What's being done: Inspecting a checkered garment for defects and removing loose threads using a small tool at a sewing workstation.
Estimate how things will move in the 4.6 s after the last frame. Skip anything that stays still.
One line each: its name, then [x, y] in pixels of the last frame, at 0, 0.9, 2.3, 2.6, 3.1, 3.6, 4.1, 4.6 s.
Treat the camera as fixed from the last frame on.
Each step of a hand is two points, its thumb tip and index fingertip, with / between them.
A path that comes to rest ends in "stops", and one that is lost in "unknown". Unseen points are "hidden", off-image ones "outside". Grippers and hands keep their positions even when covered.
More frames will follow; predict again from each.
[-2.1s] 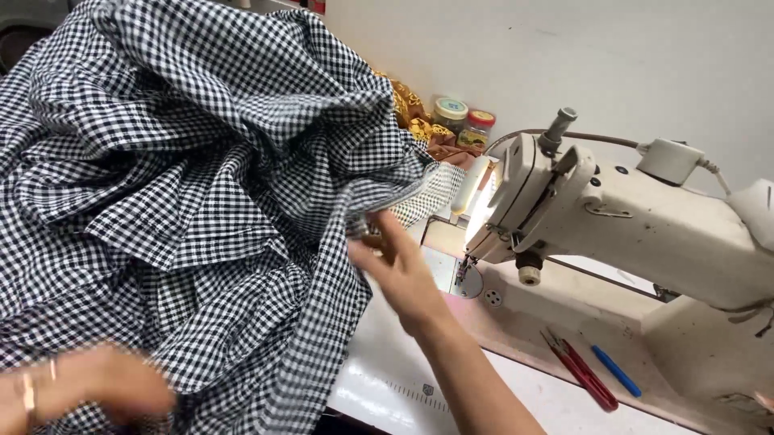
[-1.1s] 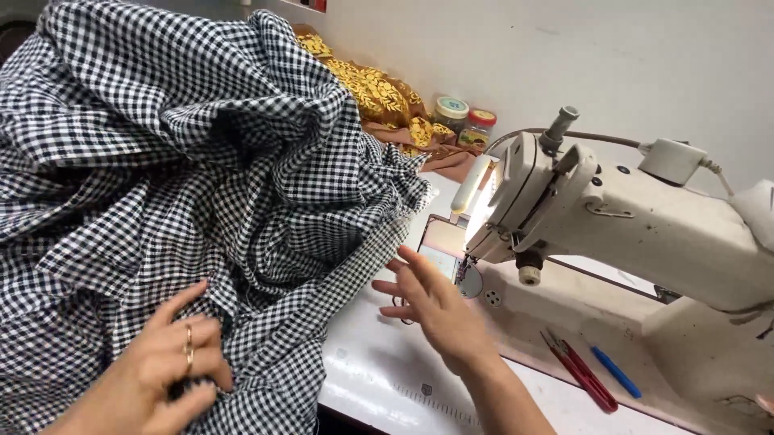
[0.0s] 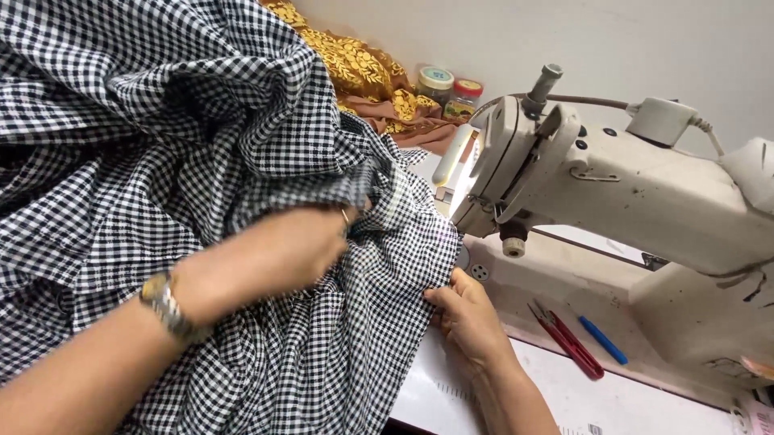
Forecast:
black-and-white checkered garment: [206, 193] [200, 206] [180, 289] [150, 313] [118, 334] [165, 274] [149, 286] [185, 266]
left hand: [345, 248]/[358, 241] [319, 245]/[325, 243] [137, 408]/[136, 401] [51, 382]/[61, 381] outside [60, 186]/[69, 191] [62, 91]/[76, 92] [160, 150]/[155, 137]
right hand: [428, 294]/[421, 275] [426, 290]/[419, 273] [290, 344]/[291, 335] [351, 362]/[352, 352] [498, 292]/[485, 278] outside [394, 394]/[398, 367] [345, 357]/[317, 372]

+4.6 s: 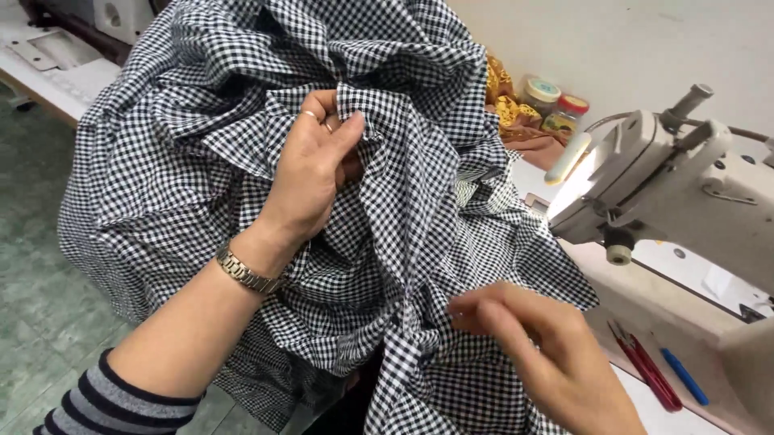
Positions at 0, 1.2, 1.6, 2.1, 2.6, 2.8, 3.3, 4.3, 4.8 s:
black-and-white checkered garment: [351, 211] [338, 206] [327, 195] [320, 204] [325, 207] [320, 197] [327, 199] [333, 214] [332, 217]
left hand: [358, 117]/[352, 107] [358, 135]/[365, 110] [401, 321]/[390, 261] [350, 268]/[362, 278] [370, 226]/[394, 266] [383, 211]/[408, 255] [392, 219]/[402, 267] [415, 288]/[414, 296] [429, 292]/[421, 304]
right hand: [484, 303]/[448, 315] [458, 203]/[463, 231] [457, 203]/[460, 229] [450, 203]/[460, 234] [434, 305]/[435, 235] [437, 335]/[430, 308] [439, 322]/[442, 331] [445, 336]/[435, 345] [437, 317]/[441, 333]

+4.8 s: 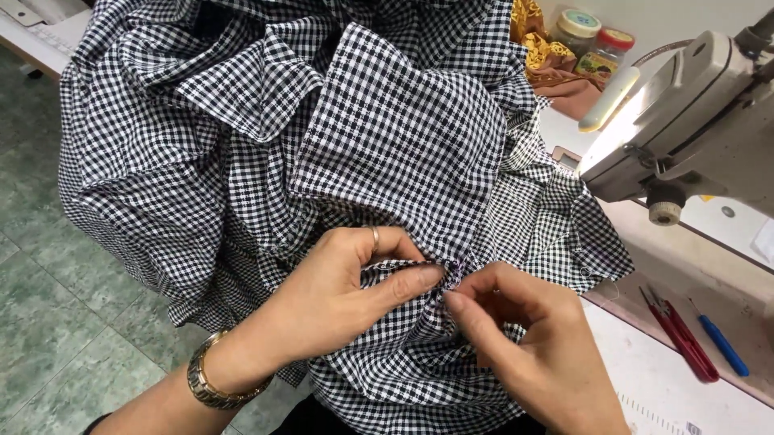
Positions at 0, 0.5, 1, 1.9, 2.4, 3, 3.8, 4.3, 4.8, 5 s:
black-and-white checkered garment: [327, 187] [324, 190] [331, 193] [344, 182] [347, 216] [272, 81] [324, 174] [350, 150] [369, 160] [379, 182]
left hand: [440, 275]/[431, 287] [442, 264]/[372, 303] [447, 265]/[405, 303] [445, 276]/[468, 264] [407, 98]/[431, 88] [335, 120]/[367, 110] outside [508, 38]/outside [579, 68]/[568, 26] [539, 109]/[555, 57]
right hand: [450, 301]/[454, 319] [508, 272]/[503, 289] [463, 302]/[458, 298] [526, 348]/[469, 310] [613, 288]/[563, 263] [461, 191]/[443, 184] [527, 198]/[501, 194] [529, 212]/[527, 217] [600, 182]/[509, 186] [518, 192]/[541, 230]

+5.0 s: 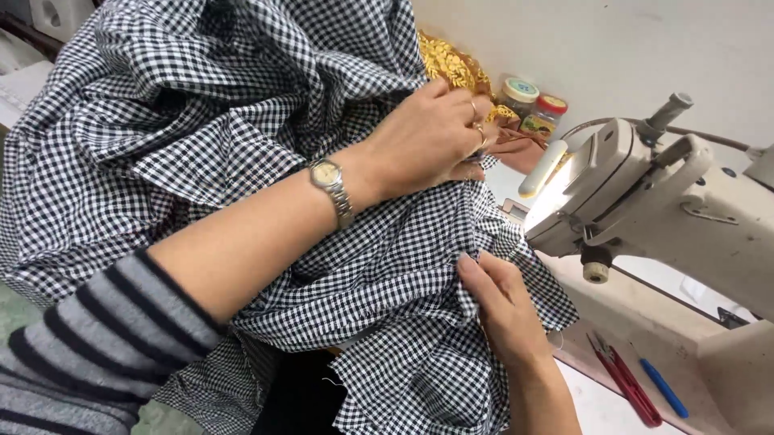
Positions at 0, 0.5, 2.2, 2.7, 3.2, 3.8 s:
black-and-white checkered garment: [333, 248] [280, 221] [268, 198] [271, 209] [262, 213] [257, 218]
left hand: [478, 181]/[488, 138] [319, 341]/[304, 327] [11, 283]/outside outside unknown
right hand: [462, 258]/[485, 293] [469, 262]/[444, 273] [487, 303]/[509, 240] [477, 306]/[508, 265] [511, 280]/[511, 268] [511, 271]/[504, 258]

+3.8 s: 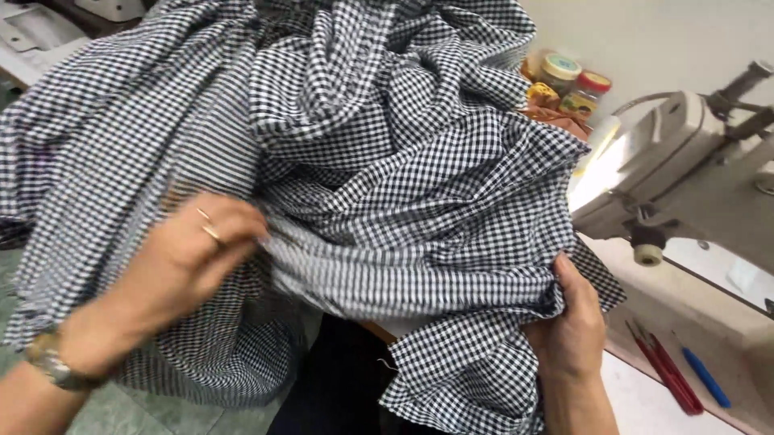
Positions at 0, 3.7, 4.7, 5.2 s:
black-and-white checkered garment: [302, 199] [410, 256] [453, 269] [408, 250]
left hand: [255, 244]/[265, 229] [329, 72]/[302, 64] [473, 227]/[523, 192] [451, 174]/[456, 156]
right hand: [558, 260]/[548, 247] [575, 391]/[590, 334] [536, 405]/[540, 378] [557, 391]/[539, 367]

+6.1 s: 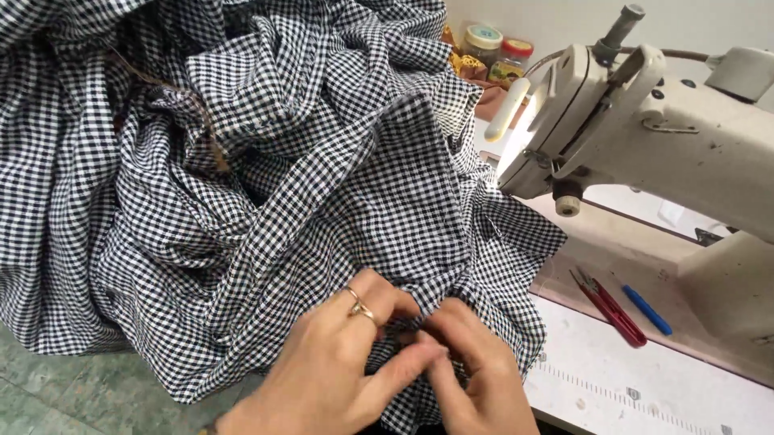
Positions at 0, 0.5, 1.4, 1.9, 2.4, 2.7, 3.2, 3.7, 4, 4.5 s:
black-and-white checkered garment: [272, 193] [296, 196] [273, 193] [275, 196] [278, 199] [274, 198] [278, 199] stops
left hand: [428, 337]/[407, 305] [404, 287]/[400, 284] [373, 251]/[393, 239] [372, 266]/[416, 261] [388, 265]/[419, 257] [387, 269]/[422, 264] [391, 275]/[423, 266] [415, 291]/[421, 269] [420, 277]/[427, 258] [421, 299]/[429, 259]
right hand: [425, 343]/[414, 329] [504, 343]/[469, 346] [472, 325]/[468, 310] [484, 341]/[453, 323] [474, 321]/[468, 303] [448, 297]/[441, 284] [457, 328]/[458, 301] [463, 311]/[452, 283] [453, 318]/[449, 280] [427, 363]/[461, 284]

